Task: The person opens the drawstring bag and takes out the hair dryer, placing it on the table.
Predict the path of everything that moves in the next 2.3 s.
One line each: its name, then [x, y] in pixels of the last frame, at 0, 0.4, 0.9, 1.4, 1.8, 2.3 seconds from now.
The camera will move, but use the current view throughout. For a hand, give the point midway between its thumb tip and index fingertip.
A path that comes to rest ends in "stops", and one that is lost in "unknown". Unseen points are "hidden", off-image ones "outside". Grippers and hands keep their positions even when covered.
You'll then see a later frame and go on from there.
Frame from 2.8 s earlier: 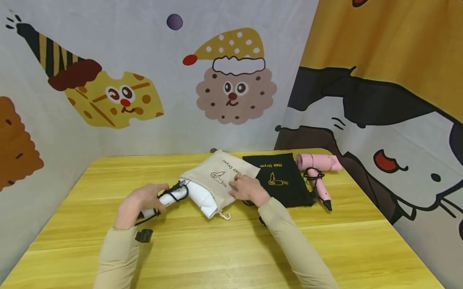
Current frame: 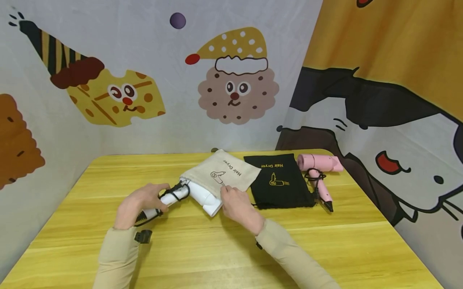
white hair dryer: [194, 191] [193, 194] [194, 194] [194, 197] [190, 198] [178, 172]
left hand: [169, 200] [167, 203] [167, 203] [168, 207] [165, 207] [160, 190]

